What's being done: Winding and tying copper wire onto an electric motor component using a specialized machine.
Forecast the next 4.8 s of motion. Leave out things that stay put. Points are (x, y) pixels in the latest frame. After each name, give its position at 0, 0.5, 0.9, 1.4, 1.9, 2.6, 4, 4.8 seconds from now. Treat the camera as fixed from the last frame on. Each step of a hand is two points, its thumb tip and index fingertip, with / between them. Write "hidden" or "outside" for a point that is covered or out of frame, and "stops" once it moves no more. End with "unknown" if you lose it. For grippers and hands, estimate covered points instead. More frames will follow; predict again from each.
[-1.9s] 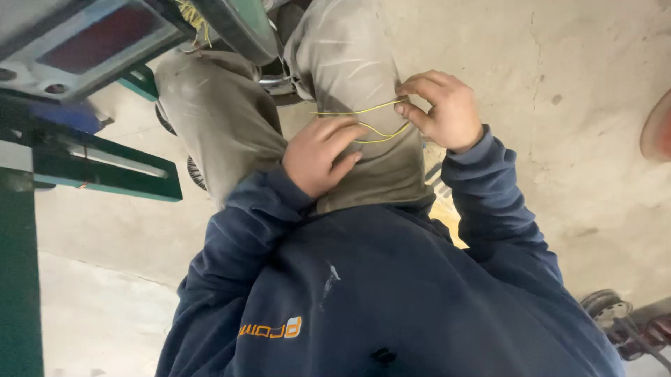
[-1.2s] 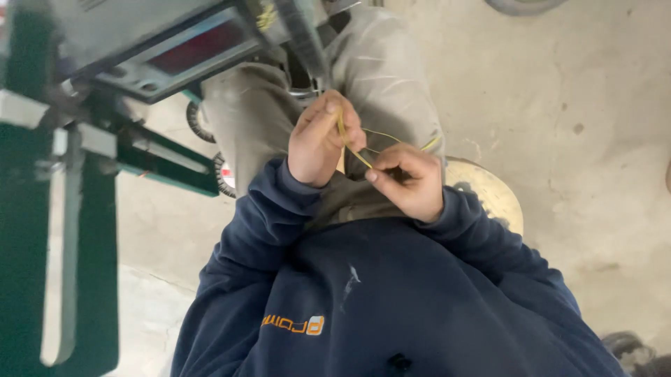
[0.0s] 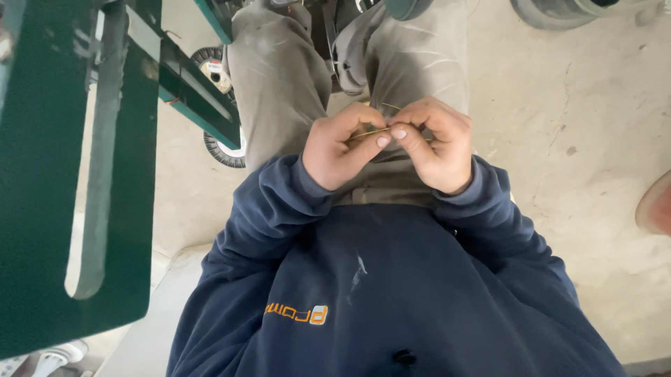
yellow tie wire piece: (375, 131) (385, 125) (384, 127) (385, 125) (382, 122) (381, 124) (425, 131) (431, 113)
left hand: (385, 136)/(380, 129) (379, 130)/(377, 124) (377, 132)/(374, 131) (376, 131)/(375, 130) (370, 127)/(372, 129) (374, 131)/(375, 126) (391, 216)/(389, 208) (422, 131)/(435, 83)
right hand: (395, 123)/(400, 122) (405, 124)/(401, 118) (392, 125)/(396, 125) (401, 118)/(392, 132) (399, 124)/(403, 114) (392, 123)/(395, 121) (454, 74)/(460, 81) (450, 110)/(451, 114)

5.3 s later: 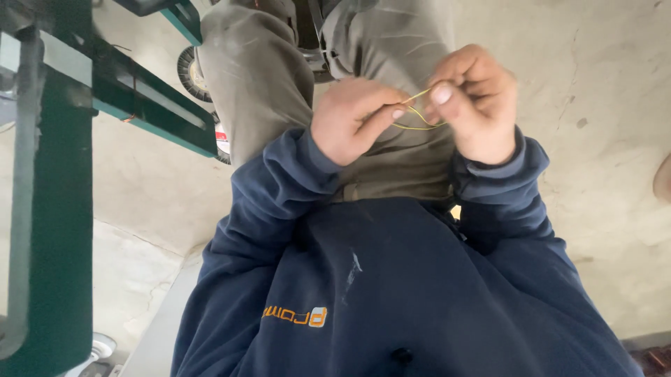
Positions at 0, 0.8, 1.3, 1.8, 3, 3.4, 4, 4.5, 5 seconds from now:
yellow tie wire piece: (417, 95) (465, 67) hidden hidden (311, 89) outside outside outside outside
left hand: (399, 114)/(402, 93) (358, 136)/(369, 99) (360, 150)/(379, 89) (319, 144)/(323, 134) (245, 166)/(240, 141) (140, 138)/(141, 124) (18, 90)/(22, 75) outside outside/(29, 106)
right hand: (438, 84)/(440, 85) (584, 18)/(563, 24) (469, 84)/(478, 87) (495, 68)/(500, 70) (332, 57)/(343, 57) unknown

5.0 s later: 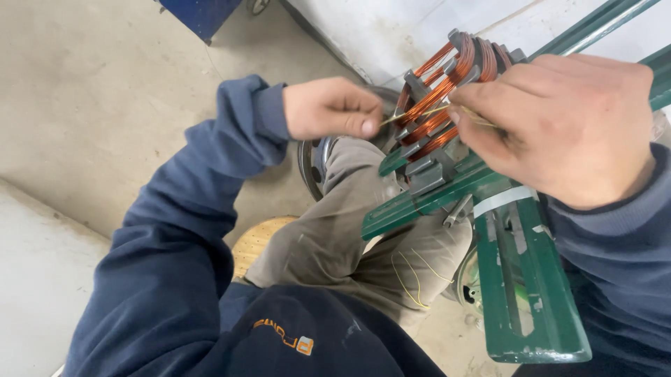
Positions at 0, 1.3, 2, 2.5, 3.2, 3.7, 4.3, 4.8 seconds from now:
yellow tie wire piece: (421, 113) (421, 97) (415, 104) (416, 107) (424, 104) (423, 104) (422, 103) (427, 97)
left hand: (374, 133)/(365, 137) (400, 113)/(410, 108) (407, 105)/(411, 94) (406, 114)/(410, 112) (392, 82)/(389, 75) (427, 121)/(432, 99) (412, 108)/(410, 96) (414, 97)/(415, 94)
right hand: (464, 110)/(463, 91) (451, 99)/(442, 84) (435, 121)/(452, 105) (429, 118)/(439, 104) (465, 153)/(451, 143) (439, 119)/(448, 100) (443, 114)/(448, 98) (445, 109)/(443, 81)

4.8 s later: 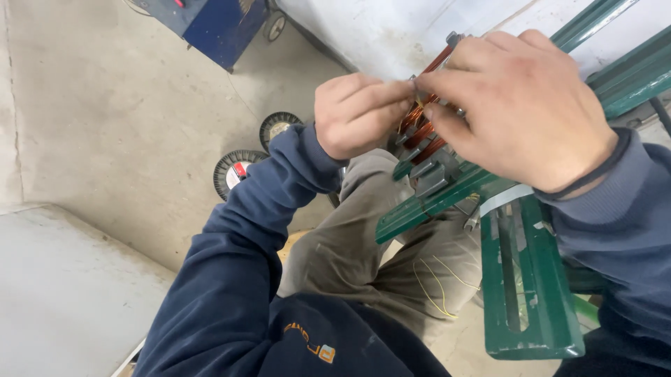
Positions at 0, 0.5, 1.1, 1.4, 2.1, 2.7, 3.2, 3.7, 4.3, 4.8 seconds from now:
yellow tie wire piece: (418, 104) (421, 108) (447, 102) stops
yellow tie wire piece: (455, 275) (455, 275) hidden hidden (504, 291) (443, 193) (434, 140) (424, 113) (425, 116) hidden
left hand: (404, 104)/(403, 101) (405, 114)/(409, 114) (393, 149)/(403, 130) (391, 236)/(398, 237) (488, 290)/(498, 276) (402, 176)/(401, 171) (417, 117)/(411, 115) (414, 111)/(414, 107) (410, 115)/(413, 106) (402, 137)/(415, 134)
right hand: (432, 113)/(427, 87) (442, 100)/(450, 93) (566, 136)/(561, 116) unknown

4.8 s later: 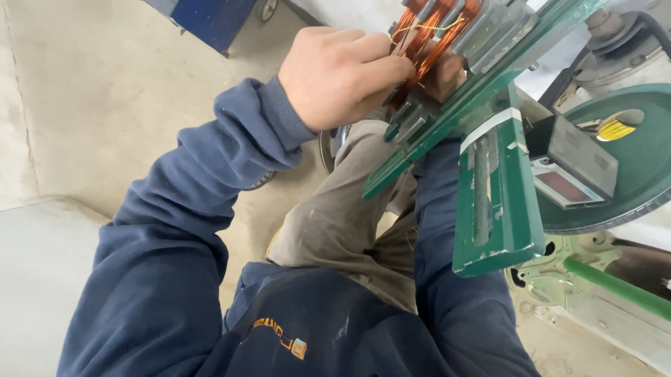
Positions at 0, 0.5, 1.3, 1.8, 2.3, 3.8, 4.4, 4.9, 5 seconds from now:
yellow tie wire piece: hidden hidden (413, 64) (381, 77) (394, 92) (392, 76) (411, 79) (418, 75) (417, 73)
left hand: (384, 78)/(397, 71) (385, 75)/(396, 67) (396, 59)/(395, 53) (361, 78)/(363, 46) (342, 126)/(351, 122) (378, 84)/(383, 73) (386, 108)/(385, 109) (386, 116)/(385, 117) (392, 116)/(389, 114)
right hand: (429, 69)/(411, 52) (443, 63)/(422, 53) (524, 134)/(540, 111) (399, 86)/(395, 66) (417, 97)/(409, 78) (416, 70)/(413, 40) (450, 52)/(454, 53) (463, 44)/(461, 37) (454, 50)/(460, 53)

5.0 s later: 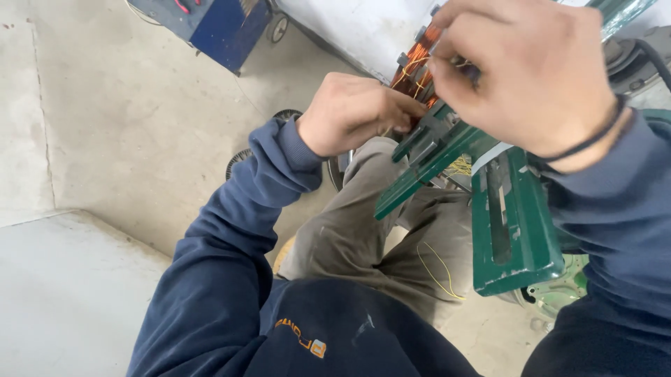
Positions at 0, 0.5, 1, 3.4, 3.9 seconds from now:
yellow tie wire piece: (421, 82) (423, 96) (424, 90) hidden hidden
left hand: (400, 123)/(397, 120) (420, 112)/(401, 86) (413, 110)/(410, 101) (423, 267)/(428, 261) (445, 273)/(455, 269)
right hand: (455, 61)/(461, 63) (440, 117)/(451, 104) (440, 108)/(420, 71) unknown

